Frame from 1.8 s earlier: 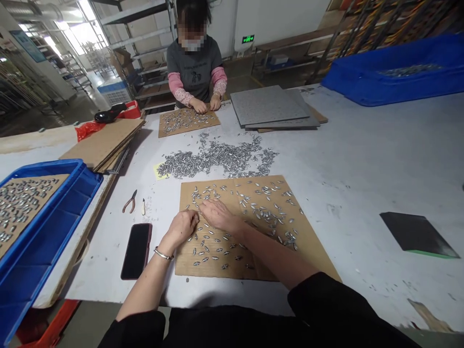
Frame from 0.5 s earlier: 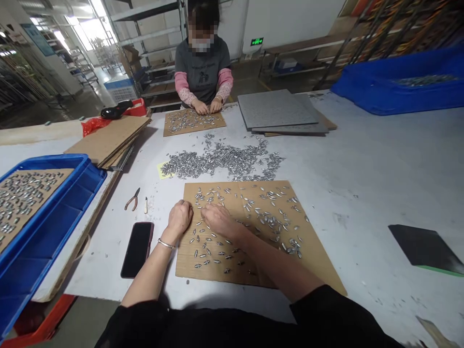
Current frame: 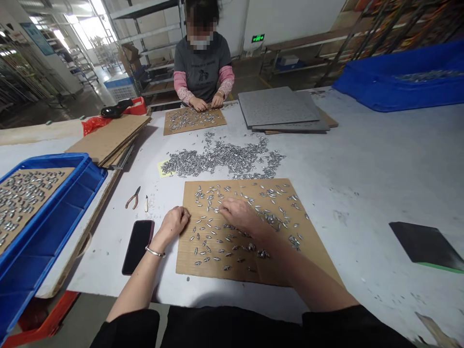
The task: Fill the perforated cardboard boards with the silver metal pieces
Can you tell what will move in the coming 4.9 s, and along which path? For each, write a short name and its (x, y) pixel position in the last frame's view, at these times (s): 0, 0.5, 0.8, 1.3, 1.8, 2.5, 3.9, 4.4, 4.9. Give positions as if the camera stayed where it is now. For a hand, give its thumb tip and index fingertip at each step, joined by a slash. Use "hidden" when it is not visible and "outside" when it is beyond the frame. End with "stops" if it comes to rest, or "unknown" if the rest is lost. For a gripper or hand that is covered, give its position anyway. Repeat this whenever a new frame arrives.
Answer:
left hand: (186, 213)/(188, 217) (189, 220)/(192, 222) (183, 218)/(185, 222) (187, 211)/(189, 215) (203, 207)/(204, 211) (189, 207)/(192, 210) (189, 214)/(192, 215) (187, 211)/(189, 214) (186, 211)/(189, 213)
right hand: (221, 209)/(222, 214) (219, 210)/(220, 213) (221, 212)/(221, 216) (218, 207)/(219, 209) (221, 207)/(222, 210) (214, 211)/(216, 214) (210, 203)/(213, 205) (214, 206)/(215, 210) (209, 208)/(211, 212)

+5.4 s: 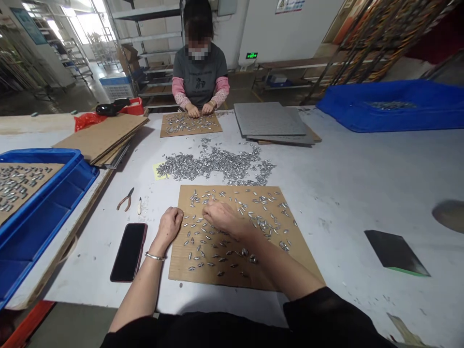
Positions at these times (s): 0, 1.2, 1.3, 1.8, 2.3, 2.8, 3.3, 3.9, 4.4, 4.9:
small silver metal pieces: (226, 229) (235, 227) stops
right hand: (207, 213)/(207, 218) (227, 226)/(227, 229) (228, 226)/(227, 228) (226, 223)/(225, 225) (231, 235)/(232, 240) (232, 228)/(232, 233) (237, 236)/(238, 238) (235, 227)/(238, 233) (231, 219)/(231, 221) (224, 211)/(221, 214)

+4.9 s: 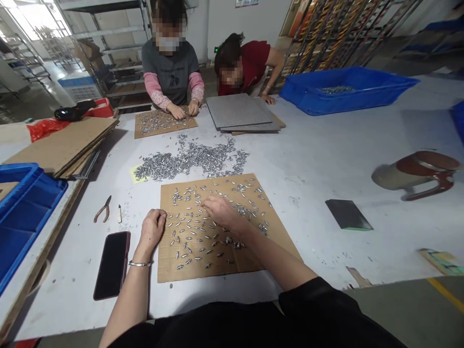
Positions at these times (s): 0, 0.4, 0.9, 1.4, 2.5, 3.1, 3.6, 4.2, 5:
left hand: (164, 215)/(165, 218) (164, 215)/(166, 218) (164, 215)/(166, 217) (164, 214)/(165, 216) (164, 214)/(165, 217) (164, 214)/(165, 216) (164, 212)/(165, 214) (211, 247)/(214, 247) (215, 251)/(218, 252)
right hand: (206, 207)/(204, 210) (211, 209)/(212, 212) (212, 232)/(213, 236) (219, 219)/(222, 224) (210, 205)/(210, 207) (216, 208)/(216, 211) (230, 229)/(232, 233) (233, 248)/(231, 252) (235, 245)/(237, 248)

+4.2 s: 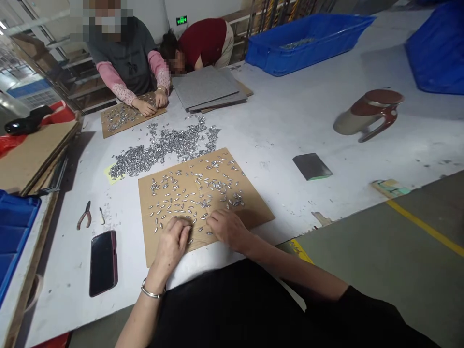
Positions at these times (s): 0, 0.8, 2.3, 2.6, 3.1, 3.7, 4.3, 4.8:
left hand: (188, 227)/(191, 227) (197, 230)/(200, 230) (189, 221)/(192, 224) (200, 224)/(203, 225) (203, 213)/(204, 217) (200, 209)/(201, 215) (189, 224)/(192, 226) (196, 231)/(199, 233)
right hand: (212, 223)/(212, 227) (215, 221)/(217, 223) (209, 204)/(209, 205) (212, 203)/(211, 204) (215, 217)/(214, 222) (228, 212)/(223, 214) (226, 217)/(226, 219) (227, 219)/(225, 220)

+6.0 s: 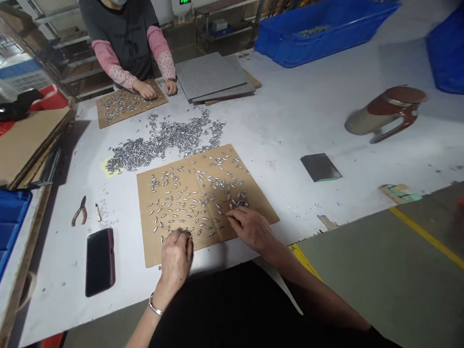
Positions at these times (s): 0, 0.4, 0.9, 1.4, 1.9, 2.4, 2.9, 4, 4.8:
left hand: (188, 237)/(191, 238) (184, 234)/(186, 233) (184, 233)/(187, 231) (183, 234)/(186, 234) (181, 231)/(183, 230) (194, 209)/(197, 212) (199, 202)/(201, 204) (174, 206)/(177, 207) (175, 216)/(178, 219)
right hand: (230, 217)/(225, 218) (227, 213)/(227, 216) (223, 214)/(224, 217) (212, 210)/(213, 214) (208, 199)/(210, 204) (218, 198)/(219, 202) (220, 196)/(220, 201) (211, 204)/(213, 208) (206, 195)/(208, 199)

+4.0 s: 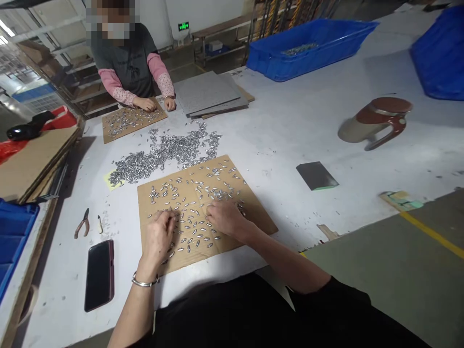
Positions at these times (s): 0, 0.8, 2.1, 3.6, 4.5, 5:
left hand: (173, 218)/(176, 219) (175, 227)/(178, 230) (158, 240)/(160, 241) (150, 248)/(154, 249) (178, 235)/(179, 235) (199, 220)/(200, 223)
right hand: (210, 215)/(212, 218) (205, 206)/(208, 210) (198, 206)/(199, 209) (181, 239)/(181, 240) (220, 212)/(223, 217) (230, 214)/(230, 216)

